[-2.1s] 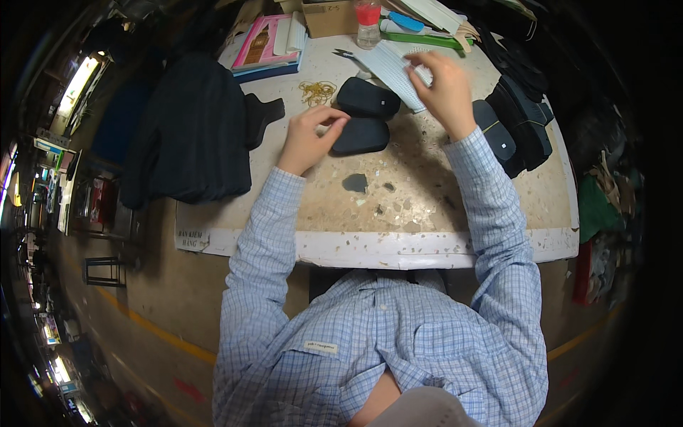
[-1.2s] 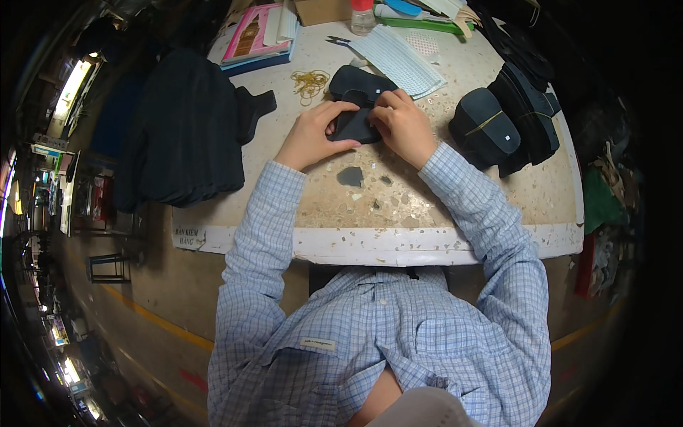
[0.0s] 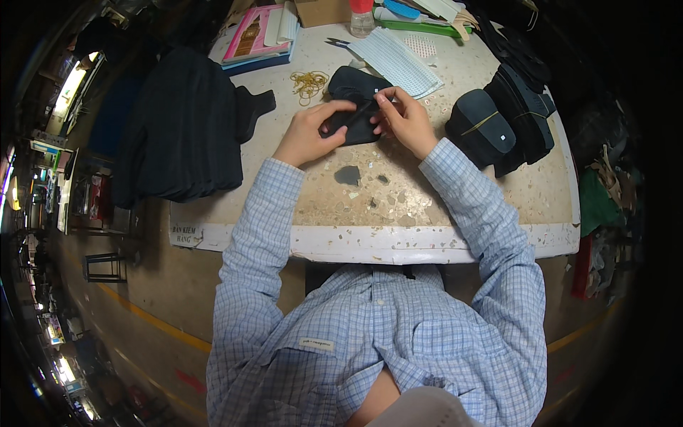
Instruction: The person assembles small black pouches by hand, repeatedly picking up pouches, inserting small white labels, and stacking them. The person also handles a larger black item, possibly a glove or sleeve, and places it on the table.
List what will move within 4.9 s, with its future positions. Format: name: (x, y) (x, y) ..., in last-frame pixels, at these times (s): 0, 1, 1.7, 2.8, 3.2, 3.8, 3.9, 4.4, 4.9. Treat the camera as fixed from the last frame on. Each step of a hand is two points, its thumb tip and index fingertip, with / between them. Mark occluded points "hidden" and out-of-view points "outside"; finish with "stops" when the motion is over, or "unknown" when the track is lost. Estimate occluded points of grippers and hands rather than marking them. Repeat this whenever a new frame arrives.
thin stack of small black pieces: (353, 126) (340, 155) (204, 195) hidden hidden hidden hidden hidden hidden
thick stack of small black pieces: (357, 84) (363, 85) (357, 82) (343, 108) (306, 147) (302, 122) (314, 108) (319, 112) (304, 116)
left hand: (344, 132)/(348, 100) (331, 164)/(317, 143) (193, 204)/(191, 205) (282, 187)/(292, 173) (272, 157)/(304, 129) (312, 129)/(290, 101) (322, 128)/(296, 92) (327, 131)/(300, 92) (313, 137)/(288, 106)
right hand: (375, 106)/(376, 102) (390, 78)/(390, 70) (349, 76)/(361, 62) (337, 116)/(346, 80) (296, 159)/(305, 123) (319, 93)/(324, 71) (347, 64)/(342, 54) (346, 82)/(328, 86) (345, 76)/(327, 81)

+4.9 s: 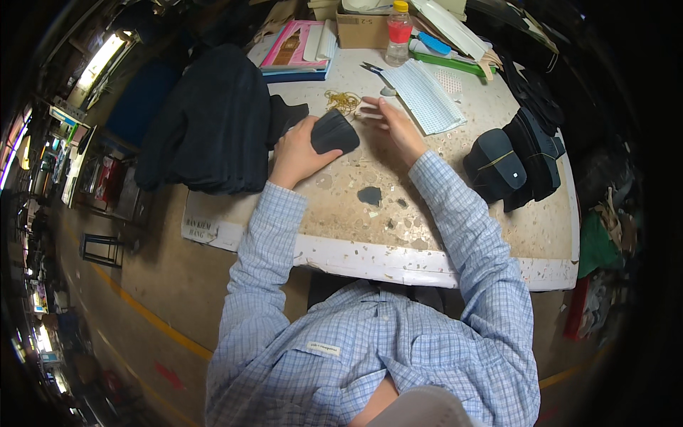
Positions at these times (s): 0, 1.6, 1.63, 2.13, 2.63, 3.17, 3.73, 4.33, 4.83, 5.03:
thick stack of small black pieces: (334, 133) (322, 121) (322, 121) (316, 116) (348, 132) (315, 114) (490, 141) (493, 144) (557, 157) (564, 152)
banded bundle of small black pieces: (495, 165) (495, 165) (495, 165) (495, 165) (495, 165) (495, 165) (495, 165) (490, 178) (540, 180) (546, 178)
banded bundle of long black pieces: (536, 154) (536, 154) (536, 154) (536, 154) (536, 154) (536, 154) (536, 154) (519, 146) (573, 170) (578, 169)
yellow rubber band: hidden (355, 103) (355, 103) (336, 109) (341, 124) (322, 111) (499, 130) (499, 136) (564, 148) (569, 143)
left hand: (340, 154)/(319, 121) (306, 123)/(339, 120) (307, 125)/(339, 120) (307, 119)/(323, 118) (350, 161)/(339, 128) (306, 115)/(319, 112) (477, 131)/(466, 130) (477, 124)/(483, 136) (546, 139)/(525, 135) (551, 147)/(528, 131)
right hand: (378, 102)/(359, 104) (358, 104)/(341, 95) (353, 108)/(335, 100) (367, 120)/(341, 104) (337, 140)/(336, 114) (315, 146)/(337, 100) (561, 165)/(567, 146) (551, 158)/(531, 147) (587, 173)/(573, 156) (589, 173)/(574, 157)

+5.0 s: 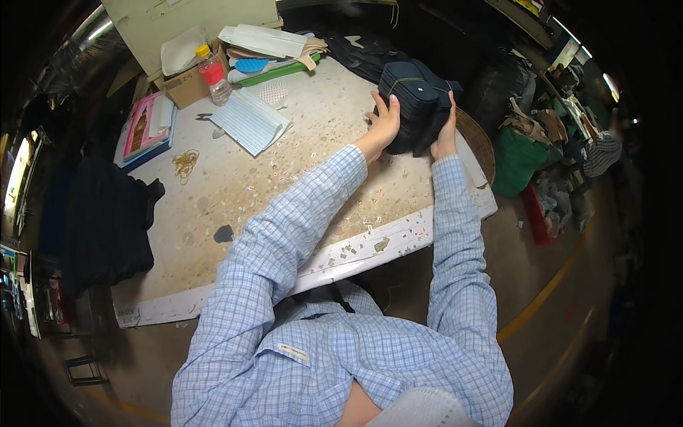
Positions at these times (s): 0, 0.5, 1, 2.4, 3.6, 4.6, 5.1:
banded bundle of long black pieces: (435, 98) (422, 86) stops
stack of large black U-shaped pieces: (107, 224) (107, 224) (107, 224) (107, 216) (186, 292) (296, 203) (213, 192)
sheet of small white labels: (163, 114) (163, 114) (163, 114) (163, 114) (163, 114) (164, 107) (95, 170)
left hand: (393, 95)/(370, 94) (397, 134)/(391, 127) (192, 259)/(203, 235) (86, 164)/(91, 173) (165, 246)/(153, 210) (172, 113)/(164, 114) (62, 186)/(50, 169)
right hand: (452, 94)/(433, 90) (447, 121)/(455, 116) (245, 143)/(230, 114) (221, 181)/(208, 171) (181, 258)/(149, 187) (357, 213)/(358, 205) (257, 179)/(264, 173)

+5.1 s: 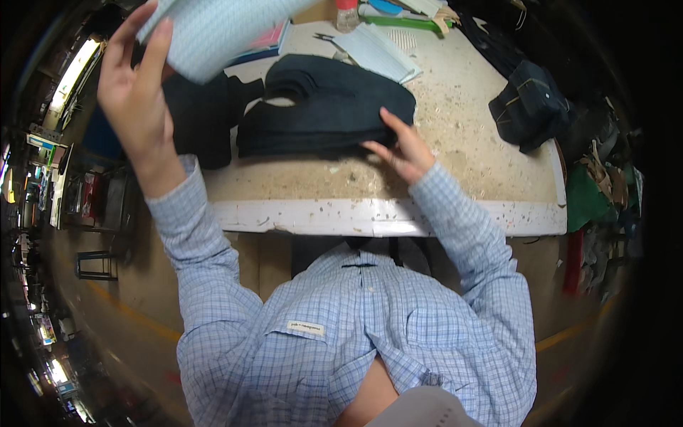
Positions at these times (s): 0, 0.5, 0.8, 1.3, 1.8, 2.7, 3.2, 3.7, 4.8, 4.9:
sheet of small white labels: (219, 30) (358, 192) (339, 193) (344, 204) (347, 199) (348, 201) (347, 204) (342, 203) stops
left hand: (168, 32)/(153, 15) (299, 178)/(296, 157) (366, 172)/(368, 156) (362, 182)/(358, 176) (362, 175)/(359, 174) (363, 176)/(360, 176) (363, 180)/(364, 177) (364, 130)/(367, 119) (362, 102)/(372, 87) (362, 100)/(375, 86)
right hand: (384, 111)/(383, 109) (411, 178)/(405, 157) (384, 177)/(381, 157) (386, 177)/(386, 171) (396, 166)/(397, 157) (388, 173)/(379, 137) (382, 175)/(370, 137) (408, 111)/(407, 104) (405, 84)/(407, 77) (391, 93)/(395, 84)

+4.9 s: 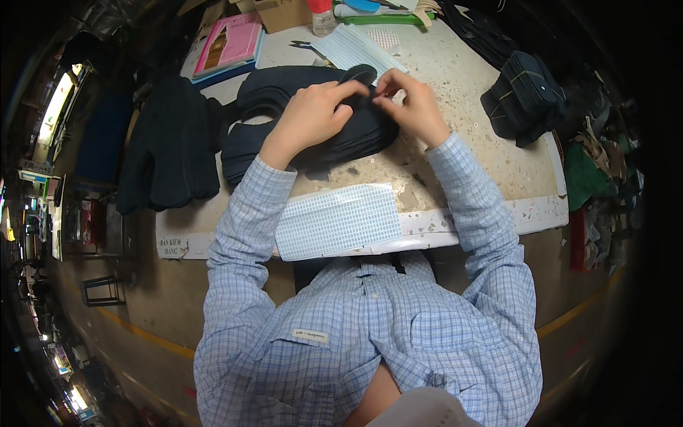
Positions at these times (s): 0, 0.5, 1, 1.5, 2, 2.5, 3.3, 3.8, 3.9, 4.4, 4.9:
stack of large black U-shaped pieces: (317, 115) (316, 115) (315, 116) (313, 115) (310, 117) (307, 117) (307, 117) (301, 120) (302, 124) (286, 123) (296, 123)
sheet of small white labels: (337, 222) (337, 222) (337, 222) (337, 222) (337, 222) (337, 222) (337, 222) (337, 222) (337, 222) (337, 222) (344, 208)
left hand: (347, 112)/(359, 95) (347, 112)/(354, 95) (347, 114)/(350, 102) (349, 124)/(350, 106) (360, 129)/(353, 114) (362, 146)/(359, 113) (357, 128)/(358, 110) (332, 89)/(324, 81) (290, 75)/(279, 70) (225, 123)/(208, 116) (342, 189)/(339, 171)
right hand: (377, 100)/(380, 90) (381, 97)/(384, 89) (386, 98)/(388, 82) (396, 91)/(400, 83) (395, 92)/(397, 55) (385, 100)/(378, 44) (373, 108)/(367, 56) (397, 83)/(395, 50) (393, 86)/(388, 57) (376, 136)/(366, 127) (372, 178)/(373, 170)

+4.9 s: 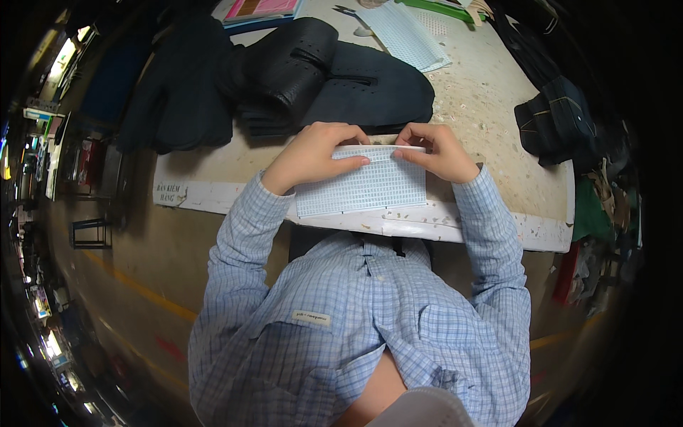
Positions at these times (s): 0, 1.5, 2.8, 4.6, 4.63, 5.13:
left hand: (364, 161)/(364, 143) (360, 154)/(358, 152) (371, 124)/(374, 113) (386, 104)/(396, 80) (385, 102)/(396, 79) (381, 95)/(392, 79)
right hand: (396, 157)/(398, 149) (392, 148)/(377, 114) (419, 100)/(417, 93) (423, 85)/(425, 76) (417, 88)/(419, 78) (440, 77)/(440, 67)

